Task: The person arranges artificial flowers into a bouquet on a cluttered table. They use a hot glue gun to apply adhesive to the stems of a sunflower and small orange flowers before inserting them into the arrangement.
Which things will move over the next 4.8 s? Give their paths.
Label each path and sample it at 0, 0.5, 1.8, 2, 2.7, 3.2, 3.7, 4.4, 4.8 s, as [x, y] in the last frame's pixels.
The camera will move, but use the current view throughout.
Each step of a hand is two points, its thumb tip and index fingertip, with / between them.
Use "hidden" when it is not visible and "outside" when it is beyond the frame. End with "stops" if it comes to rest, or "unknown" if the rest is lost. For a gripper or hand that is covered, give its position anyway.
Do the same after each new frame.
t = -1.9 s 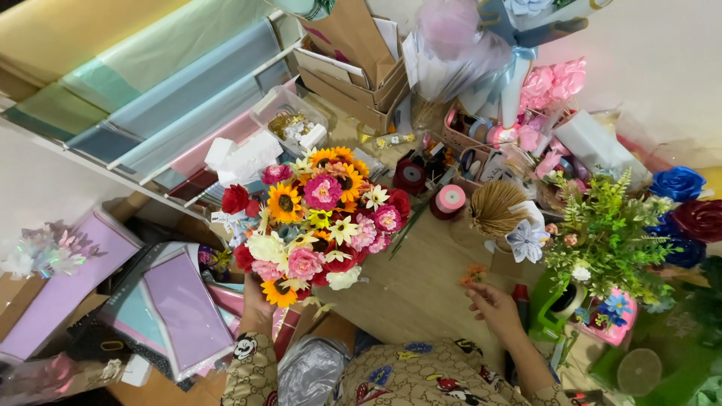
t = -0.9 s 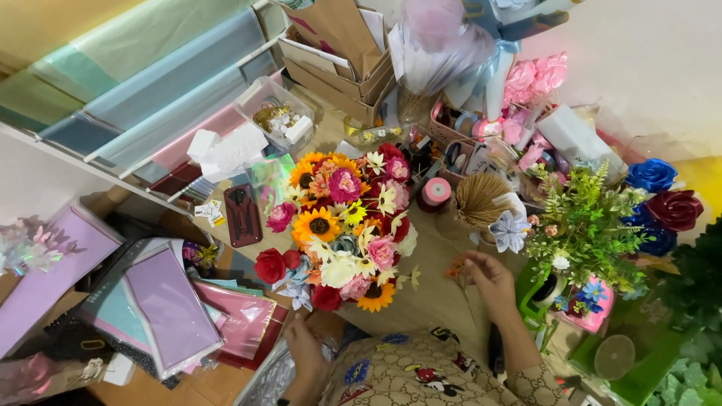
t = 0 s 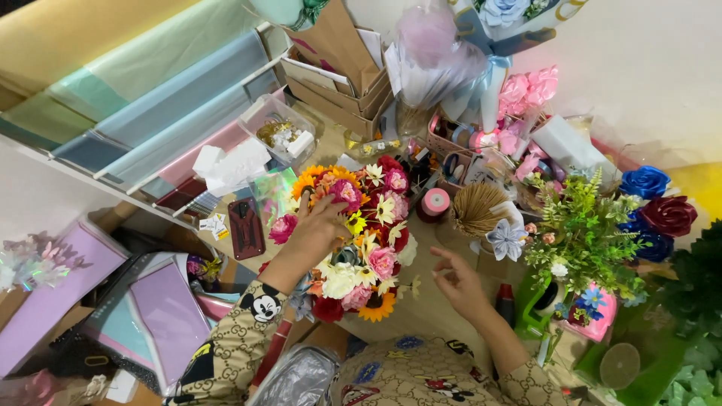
pink peony stem: [381, 263] [381, 263] [381, 263] [381, 263] [384, 263] [384, 241] [461, 278] [432, 295] [432, 295]
left hand: [339, 242]/[349, 237] [353, 232]/[354, 230] [453, 359]/[453, 328] [441, 356]/[443, 329] [364, 256]/[368, 254] [377, 247]/[383, 250] [465, 311]/[457, 288] [332, 261]/[339, 253] [337, 277]/[346, 270]
right hand: [436, 275]/[434, 249] [444, 281]/[441, 258] [477, 314]/[476, 312] [478, 311]/[478, 307] [449, 272]/[447, 260] [459, 278]/[459, 268] [465, 306]/[463, 301] [467, 298]/[470, 291] [465, 281]/[465, 274]

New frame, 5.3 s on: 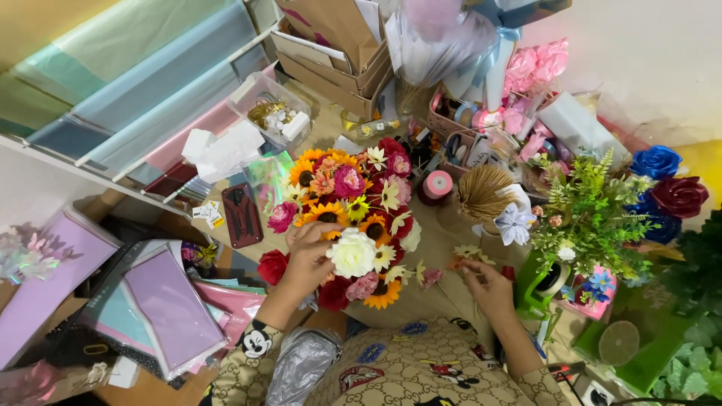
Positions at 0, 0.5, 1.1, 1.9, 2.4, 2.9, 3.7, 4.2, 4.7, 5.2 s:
white rose stem: [352, 253] [443, 267] stops
pink ruffled flower stem: [362, 286] [362, 286] [366, 286] [372, 280] [425, 242] [438, 232] [462, 260] [465, 252] [467, 262] [489, 254]
left hand: [341, 257]/[343, 252] [453, 272]/[456, 256] [367, 286]/[365, 280] [360, 273]/[364, 274] [436, 258]/[438, 259] [447, 256]/[449, 248] [477, 302]/[470, 271] [468, 282]/[458, 256] [442, 315]/[443, 303] [425, 315]/[428, 304]
right hand: [467, 269]/[463, 262] [464, 287]/[459, 273] [457, 291]/[454, 282] [466, 272]/[465, 265] [437, 284]/[432, 267] [445, 276]/[440, 263] [458, 284]/[455, 279] [470, 280]/[466, 275] [466, 297]/[463, 291] [490, 288]/[487, 282]

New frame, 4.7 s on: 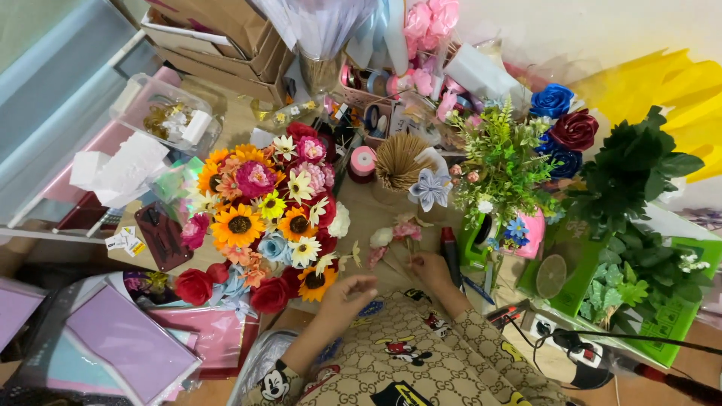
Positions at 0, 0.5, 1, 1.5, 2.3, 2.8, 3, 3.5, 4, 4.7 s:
pink ruffled flower stem: [407, 231] [426, 219] stops
cream daisy sprig: [305, 250] [305, 250] [305, 250] [308, 253] [336, 223] [391, 227] stops
left hand: [376, 294]/[377, 281] [357, 299]/[361, 286] [334, 296]/[337, 291] [290, 250]/[294, 250] [345, 239]/[340, 222] [340, 270]/[342, 258] [332, 281]/[338, 270] [282, 269]/[279, 267] [300, 285]/[306, 261] [310, 281]/[291, 255]
right hand: [411, 265]/[409, 261] [431, 252]/[429, 247] [430, 250]/[434, 256] [411, 240]/[411, 232] [364, 264]/[359, 249] [408, 260]/[406, 255] [412, 264]/[411, 258] [411, 248]/[410, 240] [381, 250]/[375, 242] [334, 278]/[321, 261]

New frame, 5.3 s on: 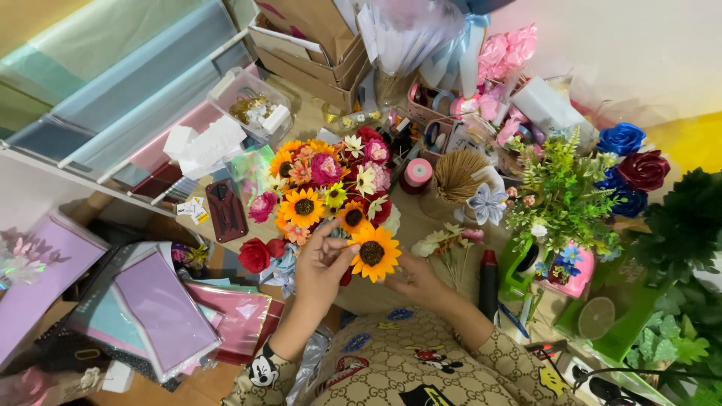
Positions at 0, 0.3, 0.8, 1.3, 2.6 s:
orange sunflower stem: [372, 253] [404, 259] [458, 247] [435, 245] [426, 238]
cream and yellow daisy sprig: [365, 179] [365, 179] [365, 179] [365, 179] [342, 182]
left hand: [357, 249]/[341, 220] [386, 247]/[376, 221] [430, 256]/[420, 226] [391, 288]/[394, 275] [354, 200]/[351, 191]
right hand: [379, 273]/[370, 259] [407, 270]/[407, 276] [460, 266]/[459, 262] [441, 269]/[440, 261] [421, 233]/[416, 220]

